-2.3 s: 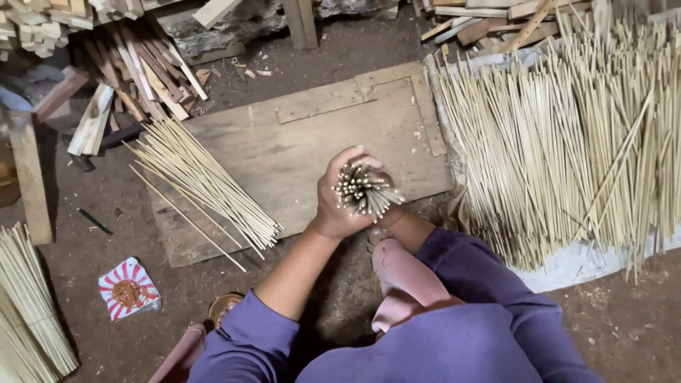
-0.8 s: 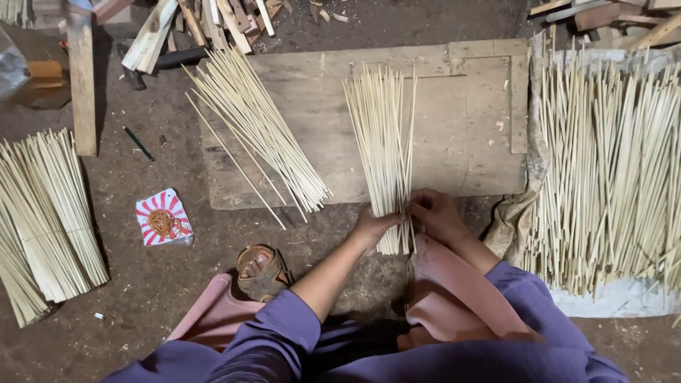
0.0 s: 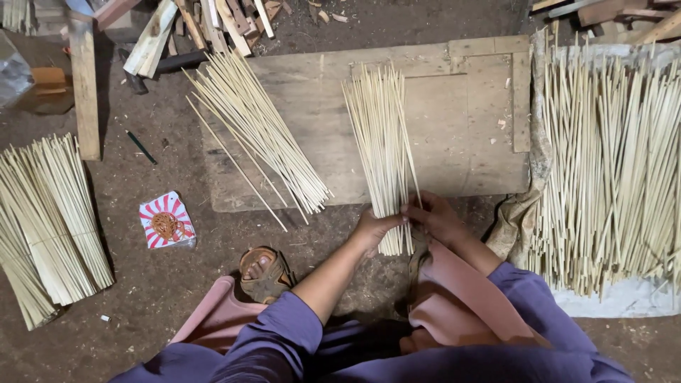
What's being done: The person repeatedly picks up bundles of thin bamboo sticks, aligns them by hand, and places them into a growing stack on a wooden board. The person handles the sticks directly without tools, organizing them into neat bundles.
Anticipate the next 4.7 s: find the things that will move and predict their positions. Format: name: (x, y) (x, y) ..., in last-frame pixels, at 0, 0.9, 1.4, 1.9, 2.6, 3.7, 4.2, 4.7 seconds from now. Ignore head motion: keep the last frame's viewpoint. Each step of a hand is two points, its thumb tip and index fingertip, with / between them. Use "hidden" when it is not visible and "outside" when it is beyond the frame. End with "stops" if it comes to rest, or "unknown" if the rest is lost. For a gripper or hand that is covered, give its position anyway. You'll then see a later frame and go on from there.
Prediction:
left hand: (412, 217)/(402, 204) (401, 215)/(391, 205) (394, 219)/(383, 207) (405, 219)/(396, 207) (402, 220)/(394, 206) (390, 220)/(386, 207) (393, 222)/(386, 208) (386, 220)/(376, 210)
right hand: (403, 204)/(406, 205) (398, 201)/(402, 197) (402, 200)/(408, 197) (393, 202)/(401, 198) (395, 201)/(398, 193) (393, 203)/(399, 198) stops

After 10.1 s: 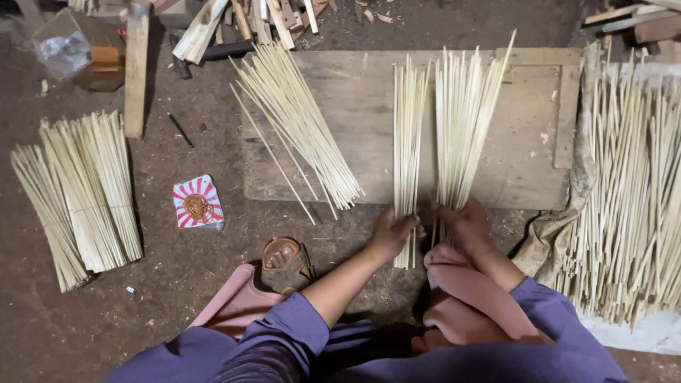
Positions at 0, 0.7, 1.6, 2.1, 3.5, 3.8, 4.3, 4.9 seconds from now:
bundle of thin bamboo sticks: (408, 162) (247, 109) (235, 108) (342, 66) (610, 113) (540, 182) (464, 121) (434, 171)
bunch of thin bamboo sticks: (462, 136) (301, 132) (302, 138) hidden hidden hidden hidden hidden
left hand: (415, 214)/(412, 206) (281, 167)/(275, 163) (274, 163)/(265, 161) (372, 151)/(368, 150) (503, 238)/(508, 166) (558, 227)/(561, 110) (498, 194)/(474, 170) (443, 230)/(434, 220)
right hand: (421, 200)/(430, 198) (315, 188)/(321, 147) (360, 185)/(355, 169) (615, 226)/(680, 231) (505, 202)/(537, 188) (462, 188)/(487, 166) (426, 233)/(433, 209) (452, 208)/(451, 212)

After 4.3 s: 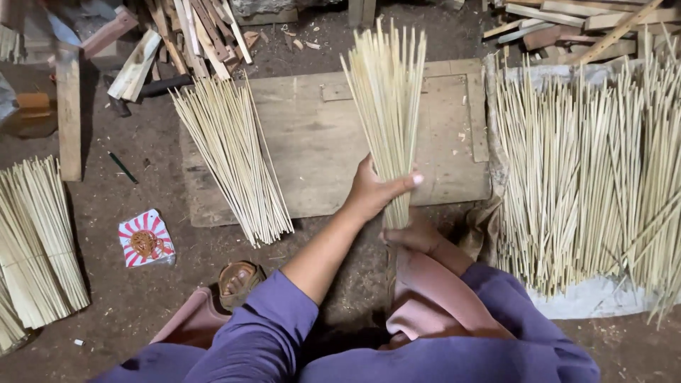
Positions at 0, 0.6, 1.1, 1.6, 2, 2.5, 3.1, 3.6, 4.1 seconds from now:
bundle of thin bamboo sticks: (390, 128) (377, 177) stops
left hand: (422, 189)/(404, 170) (390, 231)/(384, 223) stops
right hand: (376, 236)/(381, 213) (396, 209)/(397, 213) (398, 212)/(398, 215) (389, 213)/(392, 218) (384, 216)/(389, 212) (382, 215)/(389, 207) (386, 213)/(389, 210) (389, 212)/(393, 207) (392, 211)/(394, 209)

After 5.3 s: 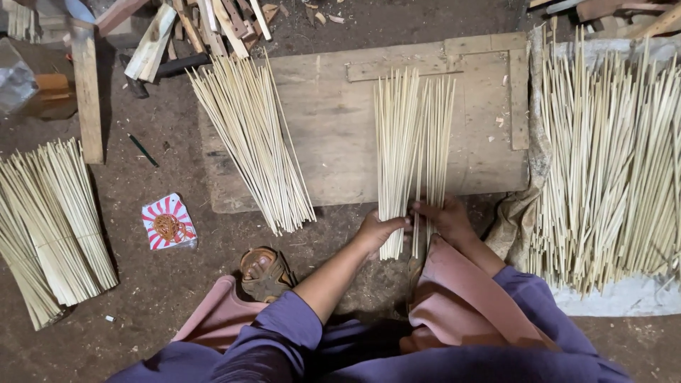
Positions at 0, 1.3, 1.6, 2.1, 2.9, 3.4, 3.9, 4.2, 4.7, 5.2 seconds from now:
left hand: (404, 221)/(397, 213) (404, 223)/(396, 214) (403, 222)/(397, 213) (411, 223)/(405, 213) (389, 226)/(386, 216) (402, 222)/(397, 214) (390, 224)/(387, 218) (410, 222)/(407, 213) (391, 223)/(388, 216) (408, 227)/(403, 217)

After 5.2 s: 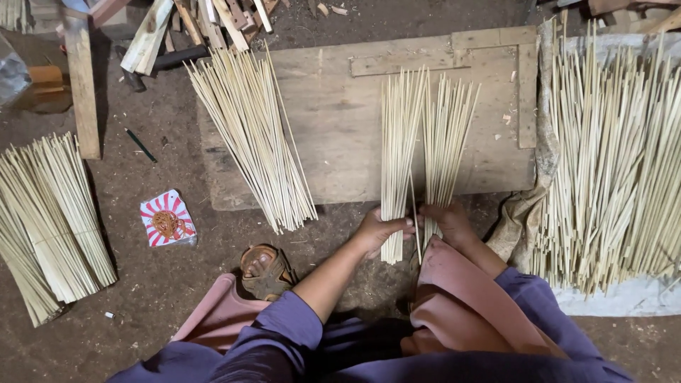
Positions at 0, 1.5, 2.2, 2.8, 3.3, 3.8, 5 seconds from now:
bundle of thin bamboo sticks: (398, 166) (399, 172) (396, 172) (398, 175) (400, 177) (294, 87) (172, 121)
bunch of thin bamboo sticks: (445, 154) (442, 156) (435, 157) (440, 158) (439, 159) (432, 89) (281, 138)
left hand: (412, 223)/(407, 213) (414, 223)/(409, 212) (414, 222)/(406, 214) (407, 220)/(404, 212) (410, 222)/(408, 215) (326, 170)/(330, 168) (229, 172)/(229, 174)
right hand: (419, 210)/(427, 213) (412, 219)/(422, 228) (410, 216)/(417, 217) (410, 215)/(416, 219) (409, 212)/(418, 226) (387, 158)/(402, 145) (404, 163)/(406, 145)

